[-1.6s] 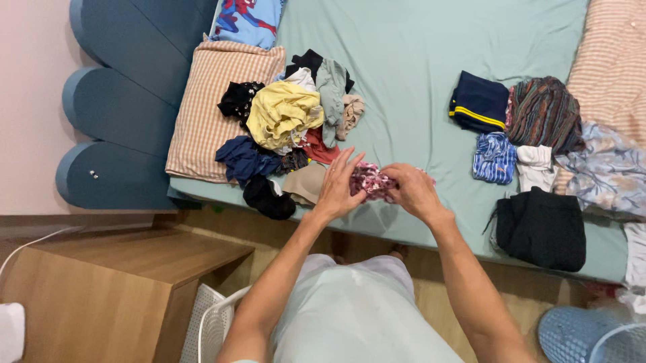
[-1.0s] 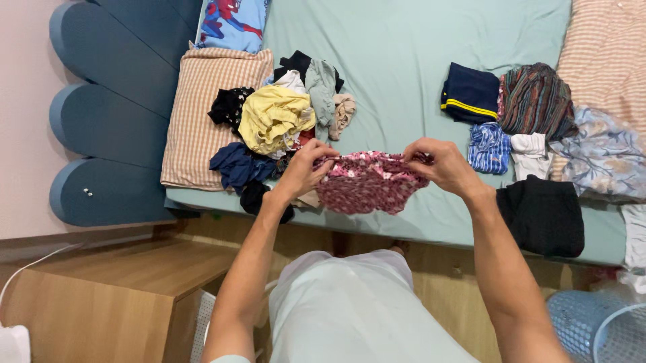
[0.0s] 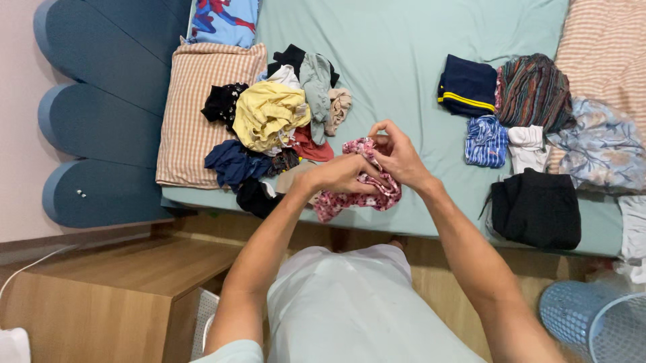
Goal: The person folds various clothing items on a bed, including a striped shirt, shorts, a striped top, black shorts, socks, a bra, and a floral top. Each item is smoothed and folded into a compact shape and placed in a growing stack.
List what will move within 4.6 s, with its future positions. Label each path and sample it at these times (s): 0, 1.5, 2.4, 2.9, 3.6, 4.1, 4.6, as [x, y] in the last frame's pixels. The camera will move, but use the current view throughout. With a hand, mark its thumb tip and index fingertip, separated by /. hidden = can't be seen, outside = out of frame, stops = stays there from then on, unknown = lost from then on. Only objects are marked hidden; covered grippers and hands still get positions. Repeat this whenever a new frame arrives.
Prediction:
pink floral shorts: [361, 184] [472, 141] [444, 153] [468, 131] [531, 99] [524, 97] [524, 97]
left hand: [372, 192]/[383, 184] [444, 196]/[448, 186] [428, 159]/[411, 155] [428, 143]/[429, 143] [451, 157]/[450, 123] [450, 159]/[450, 126] [426, 170]/[422, 153]
right hand: [374, 150]/[378, 139] [474, 204]/[469, 191] [445, 190]/[435, 199] [478, 140]/[468, 136] [538, 113]/[531, 112] [485, 142]/[488, 141] [432, 174]/[436, 160]

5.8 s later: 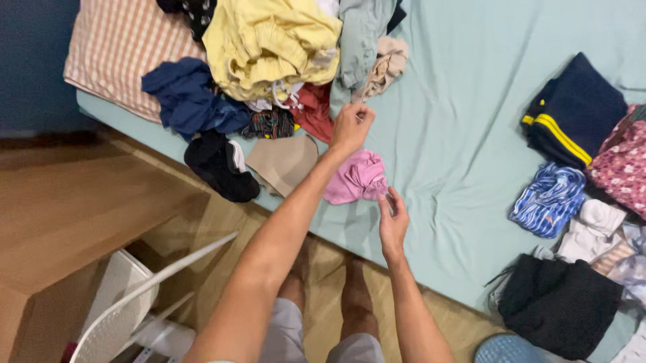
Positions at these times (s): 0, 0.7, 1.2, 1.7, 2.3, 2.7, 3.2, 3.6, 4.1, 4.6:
gray-green shorts: [359, 45] [385, 77] [391, 244] [418, 333] [311, 331] outside outside outside [376, 315] outside
left hand: [368, 112]/[364, 112] [403, 168]/[407, 164] [330, 255]/[328, 241] [414, 307]/[409, 272] [225, 247]/[217, 218] [147, 302]/[187, 302] outside/[328, 361] [286, 339]/[266, 301] [236, 289]/[235, 290] outside
right hand: [382, 198]/[390, 188] [431, 215]/[405, 201] [405, 276]/[412, 241] [455, 319]/[477, 284] [389, 324]/[405, 310] outside outside outside outside outside

